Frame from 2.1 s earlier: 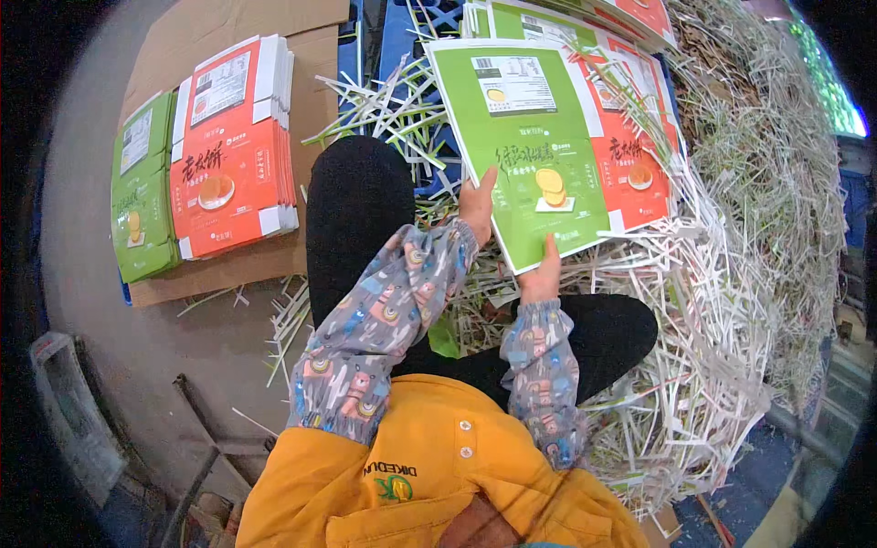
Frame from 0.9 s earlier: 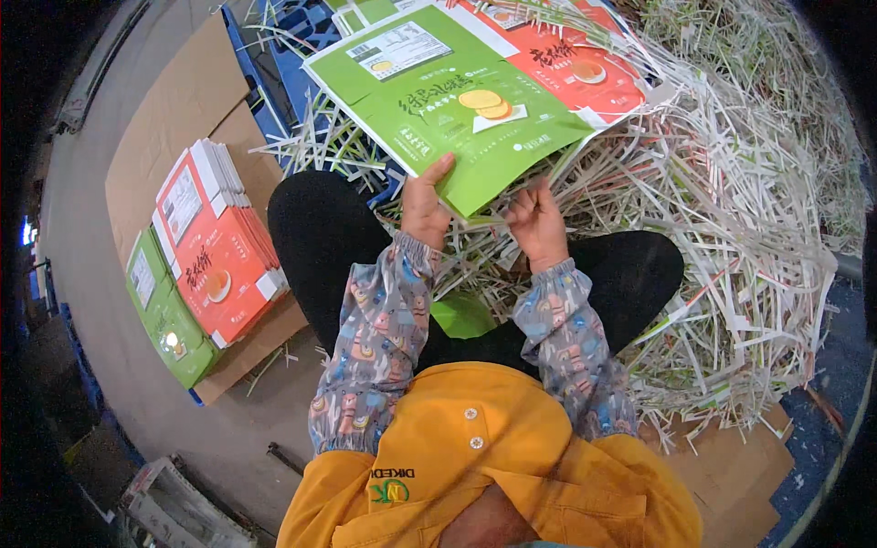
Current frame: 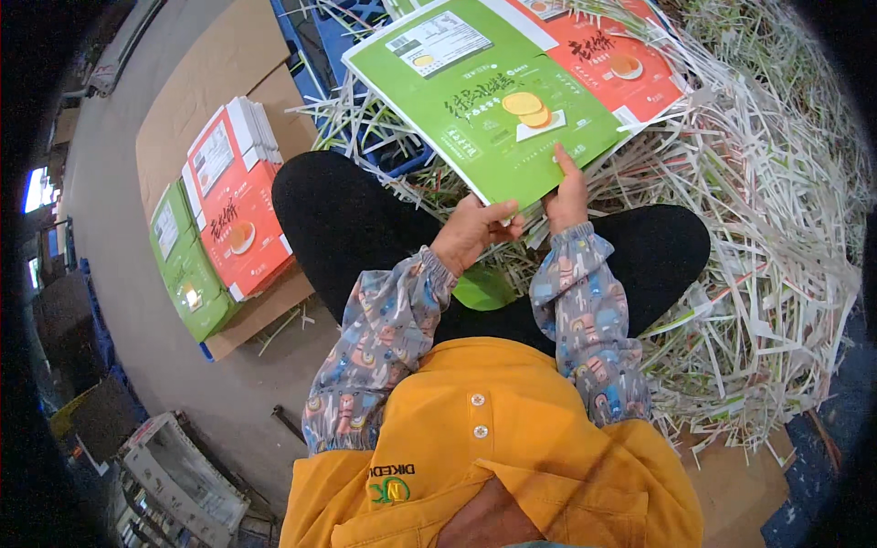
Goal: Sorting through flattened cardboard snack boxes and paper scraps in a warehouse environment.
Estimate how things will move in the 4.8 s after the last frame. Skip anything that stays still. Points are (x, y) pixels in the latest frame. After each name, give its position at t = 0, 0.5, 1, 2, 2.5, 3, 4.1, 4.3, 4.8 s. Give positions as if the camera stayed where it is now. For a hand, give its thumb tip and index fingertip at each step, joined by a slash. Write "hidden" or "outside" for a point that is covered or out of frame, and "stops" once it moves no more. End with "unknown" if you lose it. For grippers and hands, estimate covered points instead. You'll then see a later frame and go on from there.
bunch of green flattened snack boxes: (482, 103) (522, 100) (516, 112) (526, 95) (532, 111) (533, 106) (531, 109) (530, 109) (522, 107)
bunch of red flattened snack boxes: (600, 48) (621, 53) (619, 53) (620, 54) (629, 70) (632, 83) (629, 81) stops
left hand: (512, 201)/(516, 199) (414, 243)/(413, 233) (466, 139)/(466, 130) (334, 121)/(324, 98) (562, 202)/(572, 177) (565, 181)/(555, 165) (547, 210)/(555, 194) (550, 210)/(558, 192) (514, 230)/(523, 224)
right hand: (560, 145)/(549, 139) (629, 147)/(608, 138) (617, 158)/(607, 151) (643, 153)/(623, 144) (625, 152)/(605, 142) stops

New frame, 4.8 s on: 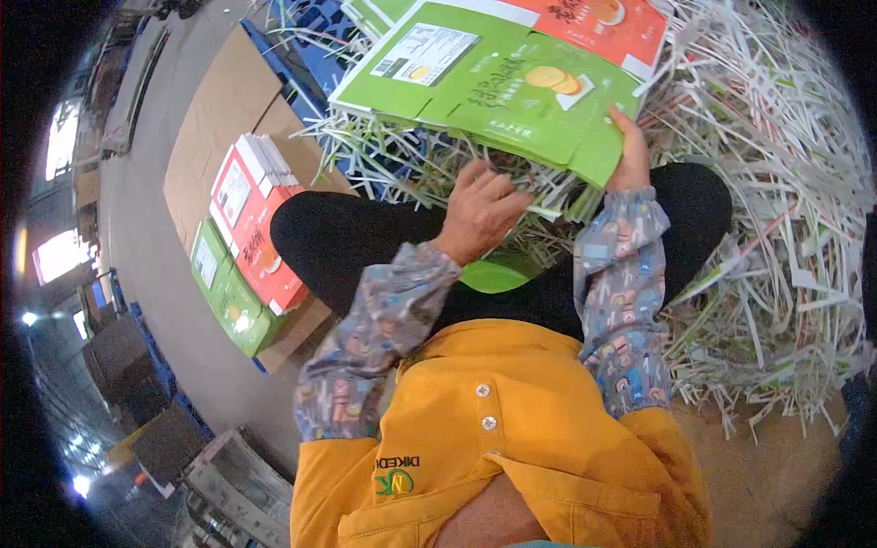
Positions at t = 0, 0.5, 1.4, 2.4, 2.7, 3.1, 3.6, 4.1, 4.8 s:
bunch of green flattened snack boxes: (497, 82) (502, 79) (499, 90) (423, 123) (410, 125) (389, 111) (376, 138) (372, 120) (245, 214)
bunch of red flattened snack boxes: (596, 19) (582, 2) outside (534, 28) (533, 35) (520, 21) (540, 48) (534, 44) (533, 42)
left hand: (509, 207)/(515, 199) (393, 146)/(393, 153) (348, 79)/(340, 96) (423, 176)/(421, 164) (387, 184)/(389, 170) (374, 165)/(376, 154) (309, 192)/(319, 179) (312, 183)/(321, 168) (187, 321)/(185, 280)
right hand: (614, 108)/(596, 102) (628, 103)/(611, 98) (617, 120)/(605, 123) (522, 166)/(519, 180) (606, 98)/(588, 94) (547, 78)/(552, 88) (599, 111)/(604, 106) (468, 60)/(458, 36) (438, 56)/(435, 34)

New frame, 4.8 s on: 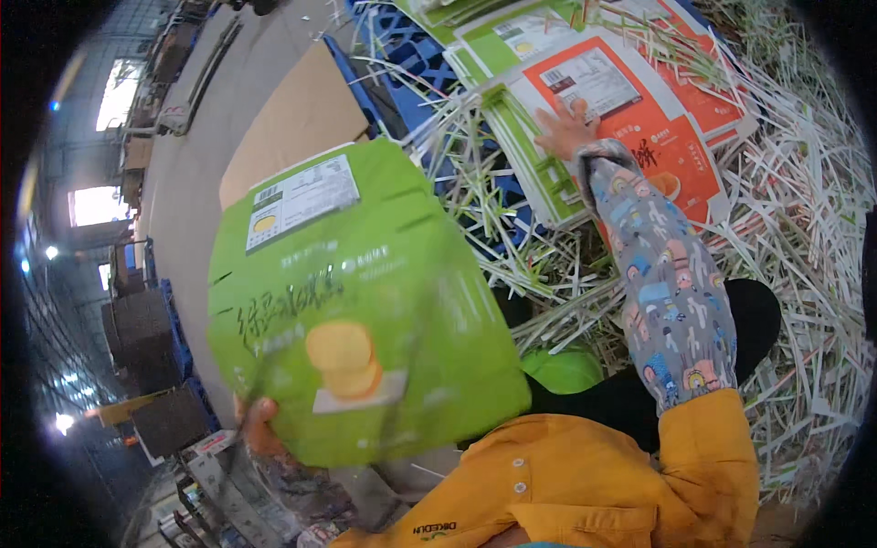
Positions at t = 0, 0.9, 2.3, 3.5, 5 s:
bunch of green flattened snack boxes: (345, 301) (608, 133) (455, 143) (282, 317) (278, 322)
bunch of red flattened snack boxes: (630, 137) (629, 174) stops
left hand: (274, 407)/(268, 357) (513, 173)/(504, 164) (403, 234)/(392, 215) (307, 348)/(310, 348) (264, 348)/(266, 348)
right hand: (541, 139)/(540, 112) (702, 163)/(722, 134) (544, 72)/(565, 39) (448, 204)/(441, 193) (321, 352)/(303, 343)

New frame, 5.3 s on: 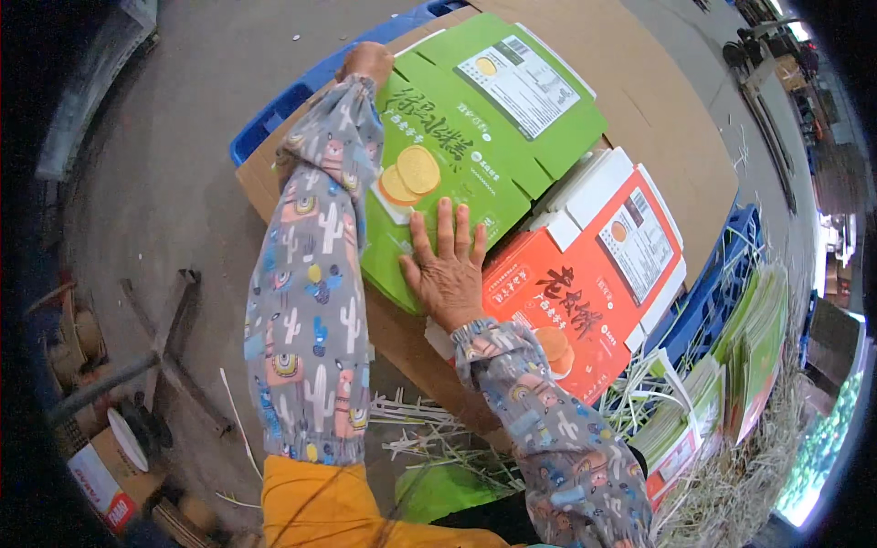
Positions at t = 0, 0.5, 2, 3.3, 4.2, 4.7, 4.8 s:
bunch of red flattened snack boxes: (669, 469) (669, 469) (669, 469) outside outside stops
red and white edge trim strips: hidden hidden (585, 519) (590, 539) outside outside outside
left hand: (388, 57)/(384, 59) outside (542, 192)/(539, 164) (605, 508)/(603, 497) (629, 502)/(628, 496) (620, 502)/(619, 494) (618, 502)/(615, 496)
right hand: (407, 261)/(420, 216) (422, 256)/(436, 213) (585, 520)/(579, 516) (595, 541)/(588, 534) outside outside outside

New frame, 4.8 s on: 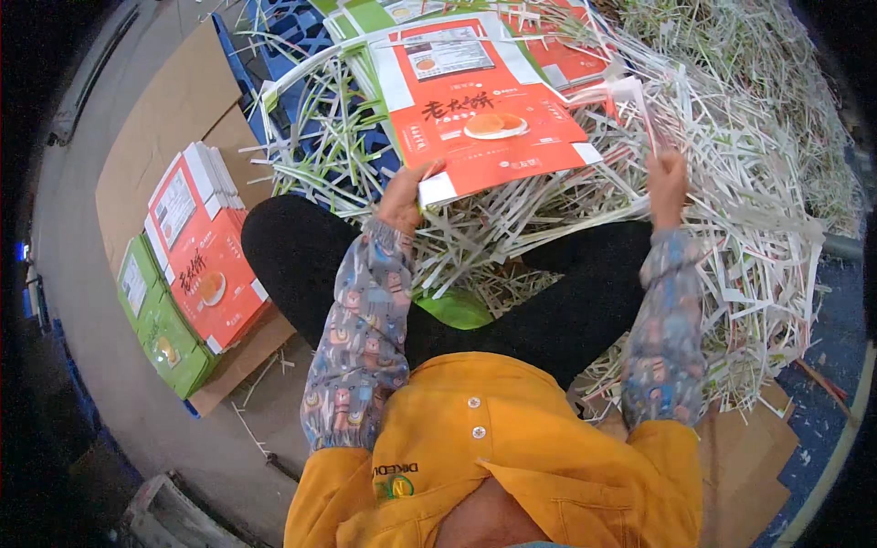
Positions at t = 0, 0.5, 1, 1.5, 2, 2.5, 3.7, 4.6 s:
bunch of red flattened snack boxes: (473, 105) (495, 107) (526, 106) (546, 118) (542, 128) (539, 140) (579, 157) (465, 140)
red and white edge trim strips: (647, 121) (686, 155) stops
long white and green trim strips: (329, 55) (330, 68) (338, 78) (367, 122) (352, 98) (359, 101) (399, 94) (340, 55)
left hand: (436, 160)/(442, 157) (475, 166)/(477, 159) (474, 212)/(466, 216) (400, 220)/(399, 220) (462, 153)/(457, 164) (461, 163)/(455, 171) (394, 100)/(393, 94) (433, 192)/(436, 183)
right hand: (647, 157)/(655, 159) (542, 181)/(523, 178) (594, 155)/(589, 148) (644, 170)/(639, 157) (613, 188)/(611, 179) (611, 194)/(608, 187) (678, 228)/(667, 211) (504, 228)/(496, 224)

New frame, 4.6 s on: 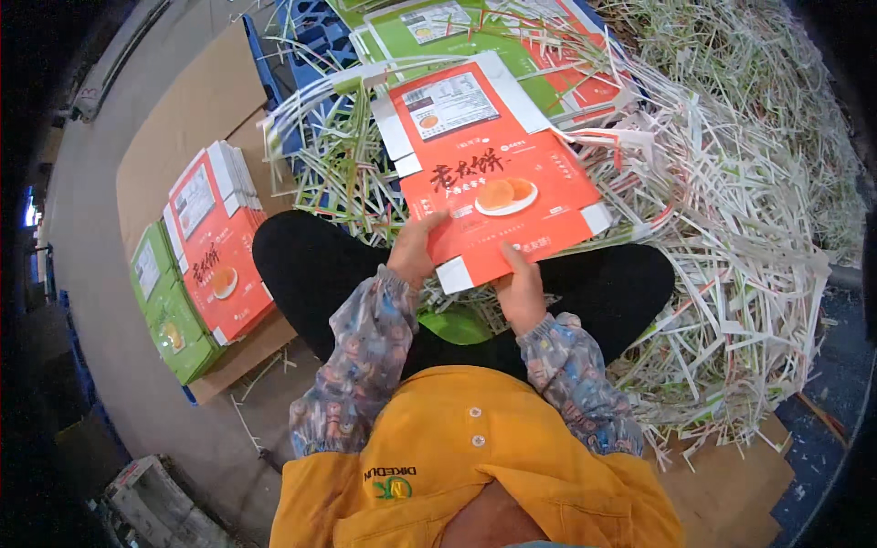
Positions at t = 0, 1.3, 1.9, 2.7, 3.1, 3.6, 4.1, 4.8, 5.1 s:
bunch of red flattened snack boxes: (477, 164) (439, 193) (276, 147) (433, 32) (508, 96) (478, 100) (249, 92) (222, 244) (222, 245)
long white and green trim strips: (363, 74) (417, 72) (695, 18) hidden hidden hidden hidden hidden hidden
left hand: (442, 212)/(446, 204) (368, 218)/(375, 210) (124, 225)/(127, 193) (352, 44)/(360, 31) (433, 102)/(438, 88) (400, 131)/(391, 107) (228, 206)/(222, 197) (252, 287)/(253, 290) (253, 286)/(257, 289)
right hand: (507, 252)/(501, 247) (571, 154)/(579, 161) (716, 90)/(719, 86) (767, 138)/(777, 127) (514, 71)/(510, 40) (511, 88)/(524, 73) (220, 36)/(220, 13) (364, 172)/(366, 164) (431, 176)/(435, 170)

